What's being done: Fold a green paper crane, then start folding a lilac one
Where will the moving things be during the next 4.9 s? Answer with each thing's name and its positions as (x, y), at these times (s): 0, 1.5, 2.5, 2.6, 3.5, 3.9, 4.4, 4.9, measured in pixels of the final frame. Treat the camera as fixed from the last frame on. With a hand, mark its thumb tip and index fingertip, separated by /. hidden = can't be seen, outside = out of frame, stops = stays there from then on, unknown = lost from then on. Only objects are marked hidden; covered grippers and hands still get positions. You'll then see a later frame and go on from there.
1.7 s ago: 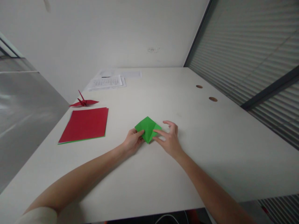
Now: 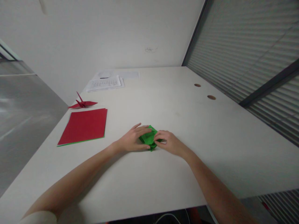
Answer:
green folded origami paper: (149, 138) (150, 132) (153, 133) stops
left hand: (149, 150)/(154, 133) (140, 132)/(144, 124) (148, 139)/(149, 124) (149, 140)/(149, 124) (148, 140)/(148, 127) (149, 138)/(149, 128) (150, 139)/(149, 127) (149, 138)/(150, 123)
right hand: (155, 141)/(153, 144) (147, 149)/(148, 141) (159, 130)/(153, 128) (160, 128)/(153, 128) (163, 125)/(148, 129) (155, 137)/(150, 133) (149, 146)/(146, 137) (150, 141)/(148, 138)

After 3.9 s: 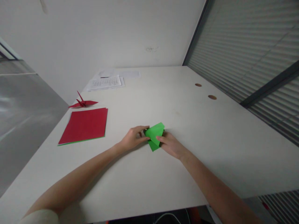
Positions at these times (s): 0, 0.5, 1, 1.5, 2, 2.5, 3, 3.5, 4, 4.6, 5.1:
green folded origami paper: (155, 135) (154, 135) (153, 133) (153, 137) (152, 143) (150, 142) (149, 138) (153, 142) (155, 144) (154, 149) (153, 153)
left hand: (150, 138)/(150, 127) (151, 139)/(150, 127) (150, 138)/(151, 123) (150, 137)/(149, 122) (153, 135)/(151, 123) (150, 132)/(152, 127) (149, 130)/(151, 125) (151, 135)/(154, 128) (153, 138)/(155, 129) (154, 138)/(158, 128) (155, 139)/(160, 136)
right hand: (156, 137)/(150, 133) (150, 145)/(147, 137) (151, 141)/(149, 138) (151, 137)/(155, 142) (150, 140)/(151, 140) (148, 137)/(150, 140) (149, 134)/(147, 134) (154, 132)/(155, 126) (156, 131)/(155, 132) (157, 129)/(157, 131) (160, 128)/(160, 129)

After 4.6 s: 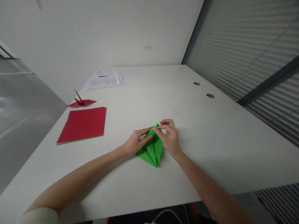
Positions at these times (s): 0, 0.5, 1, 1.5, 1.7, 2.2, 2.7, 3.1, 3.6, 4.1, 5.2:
green folded origami paper: (152, 147) (152, 151) (152, 153) (148, 138) (149, 144) (147, 145) (143, 145) (142, 145) (143, 147) (143, 147) (145, 144)
left hand: (152, 136)/(156, 127) (153, 137)/(158, 134) (153, 138)/(157, 137) (144, 128)/(146, 128) (148, 134)/(150, 129) (144, 136)/(148, 132) (144, 134)/(147, 130) (143, 135)/(147, 132) (143, 140)/(152, 130) (143, 137)/(149, 129) (144, 135)/(146, 132)
right hand: (155, 128)/(155, 129) (157, 127)/(158, 127) (157, 128)/(157, 126) (152, 132)/(155, 127) (152, 135)/(153, 135) (153, 136)/(150, 135) (144, 140)/(144, 139) (146, 140)/(146, 134) (148, 141)/(146, 136) (148, 138)/(145, 134) (151, 138)/(149, 135)

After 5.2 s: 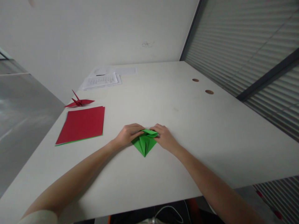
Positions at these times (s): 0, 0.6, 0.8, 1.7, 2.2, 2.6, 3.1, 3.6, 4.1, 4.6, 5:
green folded origami paper: (145, 142) (147, 142) (148, 144) (148, 144) (150, 145) (150, 145) (150, 145) stops
left hand: (143, 133)/(146, 130) (141, 137)/(147, 137) (142, 139)/(148, 137) (145, 132)/(146, 130) (150, 139)/(153, 128) (152, 152)/(153, 130) (149, 159)/(152, 131) (153, 159)/(151, 130) (153, 162)/(152, 130) (153, 162)/(154, 132) (153, 164)/(157, 136)
right hand: (151, 135)/(148, 132) (156, 137)/(148, 136) (155, 141)/(147, 139) (150, 136)/(155, 138) (151, 137)/(147, 126) (151, 148)/(148, 131) (153, 150)/(150, 131) (153, 150)/(150, 132) (155, 142)/(150, 130) (151, 124)/(149, 124) (149, 122)/(151, 122)

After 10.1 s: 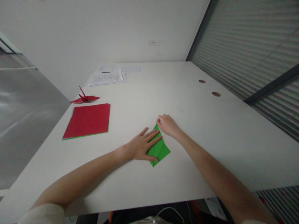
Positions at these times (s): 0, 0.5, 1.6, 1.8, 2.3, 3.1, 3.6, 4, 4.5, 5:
green folded origami paper: (157, 147) (158, 147) (157, 147) (157, 147) (159, 146) (157, 137) stops
left hand: (158, 163)/(163, 137) (158, 163)/(162, 136) (157, 163)/(163, 139) (158, 163)/(163, 139) (160, 159)/(163, 136) (176, 213)/(183, 173) (169, 164)/(162, 139) (158, 144)/(159, 142) (158, 144)/(159, 144) (158, 145)/(159, 145)
right hand: (157, 120)/(158, 122) (159, 126)/(155, 126) (160, 166)/(160, 146) (163, 168)/(161, 148) (148, 116)/(148, 112) (144, 112)/(146, 105) (144, 112)/(146, 105) (144, 113)/(146, 106) (145, 115)/(147, 108) (145, 110)/(147, 101)

